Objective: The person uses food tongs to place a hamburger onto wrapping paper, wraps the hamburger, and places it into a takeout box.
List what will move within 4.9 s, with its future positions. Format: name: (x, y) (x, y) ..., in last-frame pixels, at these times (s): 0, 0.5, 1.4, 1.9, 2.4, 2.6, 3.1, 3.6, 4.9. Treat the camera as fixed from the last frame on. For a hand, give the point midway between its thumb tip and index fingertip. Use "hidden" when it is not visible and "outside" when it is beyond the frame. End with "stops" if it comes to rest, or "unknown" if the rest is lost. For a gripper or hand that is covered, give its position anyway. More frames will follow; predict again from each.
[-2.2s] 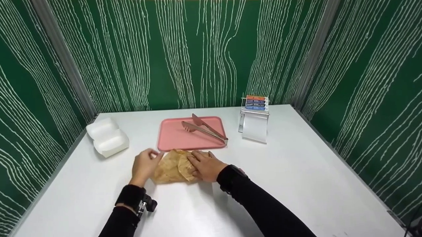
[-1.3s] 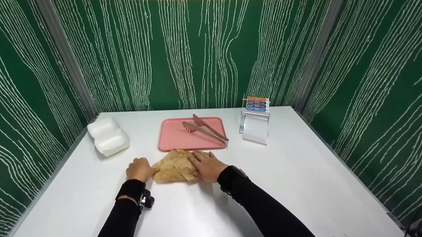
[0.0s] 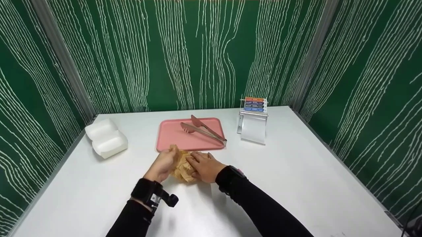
hamburger in brown wrapping paper: (184, 167) (190, 174) (191, 168) (196, 167) stops
left hand: (185, 149) (205, 150) (199, 155) (202, 156) (202, 156) (203, 156) (201, 155) (194, 151) (192, 144)
right hand: (198, 165) (199, 165) (198, 163) (202, 156) (209, 160) (211, 160) (207, 157) (207, 159) (206, 162)

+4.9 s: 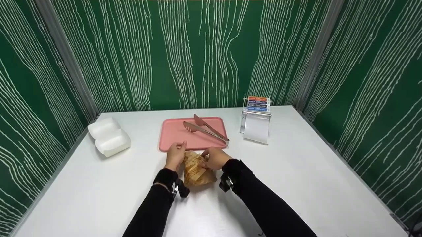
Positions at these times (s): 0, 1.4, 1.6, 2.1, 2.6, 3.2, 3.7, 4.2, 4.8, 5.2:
right hand: (209, 162) (214, 157) (213, 158) (215, 156) (221, 159) (219, 159) (229, 149) (276, 135) (271, 137) (269, 137)

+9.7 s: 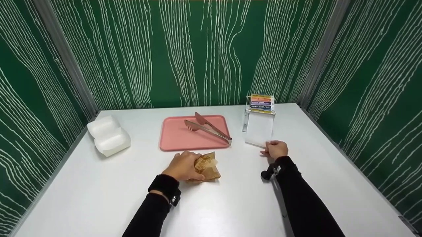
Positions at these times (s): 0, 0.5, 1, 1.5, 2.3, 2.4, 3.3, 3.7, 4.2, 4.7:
right hand: (276, 142) (276, 142) (276, 143) (276, 143) (276, 143) (276, 143) (283, 121) (282, 116) (281, 115) (278, 115)

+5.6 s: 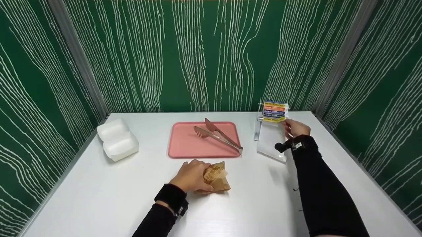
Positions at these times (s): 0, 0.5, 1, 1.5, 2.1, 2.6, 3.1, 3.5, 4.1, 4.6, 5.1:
yellow label sticker: (274, 120) (270, 115) (238, 140) (223, 168) (222, 172) stops
right hand: (292, 119) (286, 112) (253, 134) (235, 165) (233, 169) (231, 173) (230, 168) (230, 166) (229, 164) (228, 163) (228, 157)

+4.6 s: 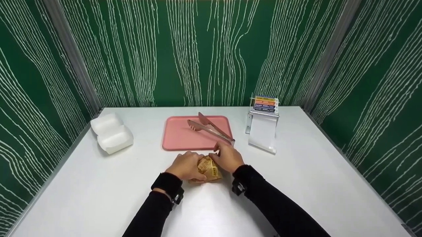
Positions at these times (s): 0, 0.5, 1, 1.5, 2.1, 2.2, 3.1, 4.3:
hamburger in brown wrapping paper: (207, 169) (208, 168) (207, 168) (205, 168) (204, 170) (205, 170) (205, 165) (238, 164)
yellow label sticker: (214, 166) (214, 165) (215, 166) (213, 166) (214, 167) (214, 166) (204, 155) (238, 155)
left hand: (213, 171) (213, 170) (214, 171) (213, 169) (210, 169) (210, 169) (213, 170) (241, 175)
right hand: (221, 153) (221, 147) (216, 166) (216, 168) (216, 169) (216, 169) (217, 163) (246, 161)

